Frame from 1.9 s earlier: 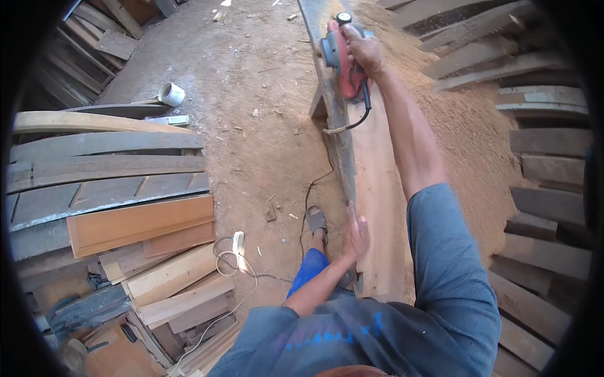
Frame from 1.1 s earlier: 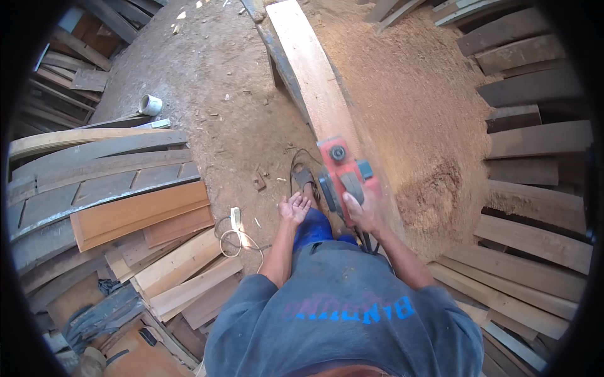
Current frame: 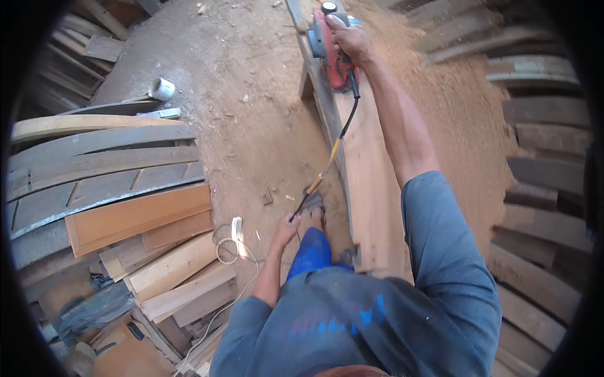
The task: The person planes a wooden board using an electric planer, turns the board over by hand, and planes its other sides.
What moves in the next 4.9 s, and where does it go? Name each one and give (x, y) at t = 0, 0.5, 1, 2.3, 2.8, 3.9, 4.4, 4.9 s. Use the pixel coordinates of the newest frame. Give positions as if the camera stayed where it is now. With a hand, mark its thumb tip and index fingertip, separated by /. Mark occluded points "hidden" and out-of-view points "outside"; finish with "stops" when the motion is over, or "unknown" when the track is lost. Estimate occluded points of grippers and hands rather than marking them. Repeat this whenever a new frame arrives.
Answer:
red electric planer: (334, 47) (377, 269) (374, 254) (373, 177) (382, 273) (378, 279) (373, 220) (371, 294)
black power cord with yellow tape: (330, 160) (337, 286) (331, 278) (334, 241) (338, 282) (339, 289) (325, 254) (336, 295)
left hand: (299, 216)/(296, 221) (310, 275)/(306, 272) (303, 269)/(299, 268) (302, 245)/(294, 247) (302, 265)/(299, 265) (307, 276)/(304, 275) (292, 269)/(288, 271) (307, 284)/(303, 284)
right hand: (327, 20)/(329, 35) (375, 285)/(379, 264) (369, 270)/(373, 259) (375, 181)/(370, 176) (378, 291)/(384, 273) (377, 296)/(373, 291) (373, 213)/(366, 219) (369, 312)/(366, 303)

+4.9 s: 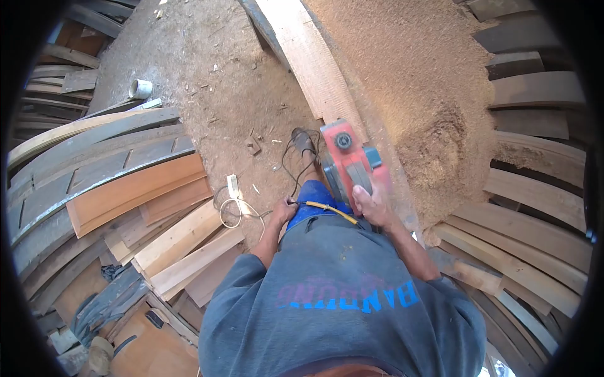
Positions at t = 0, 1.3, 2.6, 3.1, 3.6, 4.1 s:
red electric planer: (351, 168) (335, 158) (320, 134) (308, 101) (310, 92) (332, 138)
black power cord with yellow tape: (331, 209) (322, 204) (333, 182) (352, 181) (328, 159) (362, 209)
left hand: (297, 205)/(294, 206) (289, 197)/(286, 197) (297, 150)/(304, 152) (337, 203)/(343, 196) (310, 181)/(310, 181) (348, 213)/(355, 207)
right hand: (355, 189)/(352, 185) (335, 178)/(340, 169) (320, 143)/(320, 142) (307, 98)/(312, 112) (306, 81)/(312, 95) (328, 148)/(334, 149)

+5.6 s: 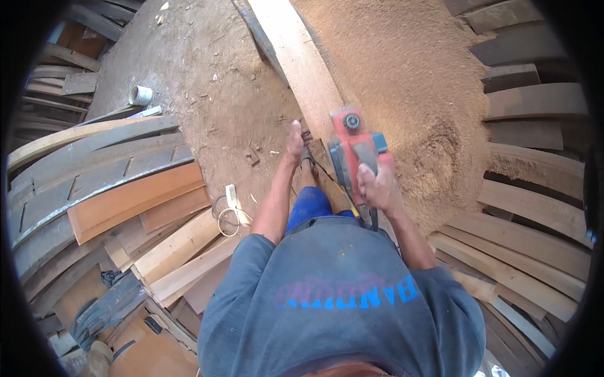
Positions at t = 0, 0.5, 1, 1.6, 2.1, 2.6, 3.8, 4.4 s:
red electric planer: (359, 156) (364, 139) (341, 150) (327, 107) (341, 142) (314, 71) (276, 10) (360, 144)
black power cord with yellow tape: (347, 196) (354, 207) (347, 205) (339, 177) (350, 209) (338, 173) (332, 116) (332, 116)
left hand: (296, 121)/(308, 122) (327, 159)/(329, 157) (313, 156)/(327, 160) (313, 159)/(326, 161) (312, 159)/(326, 161) (312, 156)/(324, 160) (315, 140)/(320, 141) (308, 139)/(325, 132)
right hand: (360, 165)/(359, 168) (368, 145)/(363, 147) (342, 163)/(345, 154) (326, 101)/(324, 106) (340, 151)/(345, 142) (306, 56)/(312, 68) outside/(273, 6) (361, 157)/(361, 142)

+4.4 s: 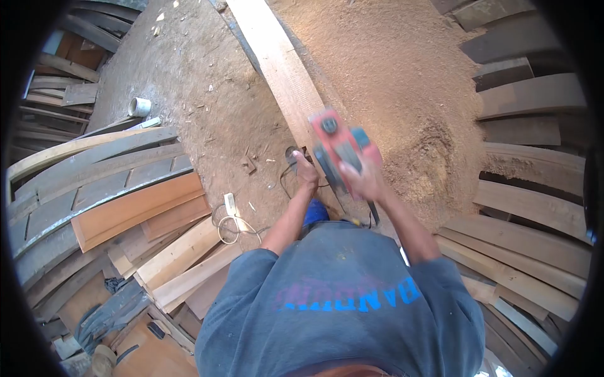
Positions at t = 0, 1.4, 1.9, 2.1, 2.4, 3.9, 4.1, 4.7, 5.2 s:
red electric planer: (342, 153) (309, 87) (332, 134) (291, 59) (259, 11) (239, 8) (250, 20) (337, 170) (275, 56)
left hand: (294, 150)/(312, 141) (299, 153)/(309, 147) (298, 154)/(310, 151) (307, 164)/(311, 161) (301, 150)/(307, 142) (296, 152)/(301, 143) (304, 159)/(305, 153) (282, 157)/(299, 152) (276, 140)/(286, 141)
right hand: (342, 166)/(344, 151) (305, 82)/(306, 86) (331, 144)/(336, 143) (285, 52)/(291, 65) outside/(258, 6) outside/(234, 4) (236, 4)/(248, 18) (340, 194)/(341, 182) (265, 41)/(268, 48)

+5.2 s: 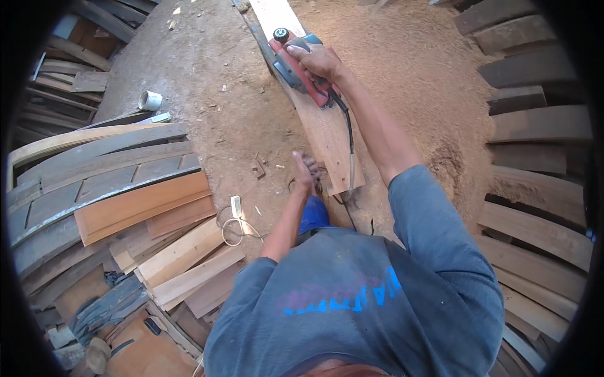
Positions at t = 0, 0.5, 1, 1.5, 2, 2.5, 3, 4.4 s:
red electric planer: (302, 68) (365, 185) (322, 79) outside (304, 87) (277, 59) (271, 43) (369, 210)
left hand: (293, 151)/(302, 152) (290, 124)/(307, 119) (302, 126)/(311, 124) (304, 126)/(306, 124) (287, 130)/(300, 129) (283, 134)/(294, 130) (293, 152)/(303, 154) (340, 187)/(329, 179)
right hand: (293, 51)/(295, 59) (364, 204)/(367, 190) (325, 90)/(326, 98) outside (310, 96)/(316, 109) (285, 66)/(293, 74) (278, 38)/(284, 47) (383, 173)/(378, 176)

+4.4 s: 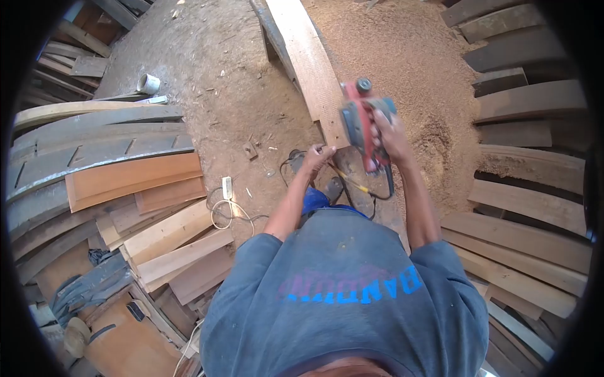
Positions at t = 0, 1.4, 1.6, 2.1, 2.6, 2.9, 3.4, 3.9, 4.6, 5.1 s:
red electric planer: (366, 123) (374, 174) (375, 176) (372, 175) (371, 170) (365, 185) stops
long notched wooden board: (312, 66) (321, 69) (320, 67) (311, 48) (293, 52) (299, 58) (292, 18) (292, 20) (318, 3) (320, 3)
left hand: (334, 148)/(323, 145) (320, 155)/(318, 144) (320, 154)/(316, 146) (333, 106)/(295, 87) (287, 106)/(284, 101) (284, 109)/(307, 97) (252, 50)/(293, 26) (256, 38)/(288, 24) (261, 31)/(290, 15) (264, 30)/(294, 19)
right hand: (375, 113)/(371, 119) (372, 177)/(375, 187) (372, 178)/(374, 181) (371, 180)/(375, 171) (378, 178)/(392, 167) (355, 152)/(348, 121) (308, 79)/(323, 27) (312, 63)/(339, 17) (349, 15)/(342, 4) (356, 24)/(350, 12)

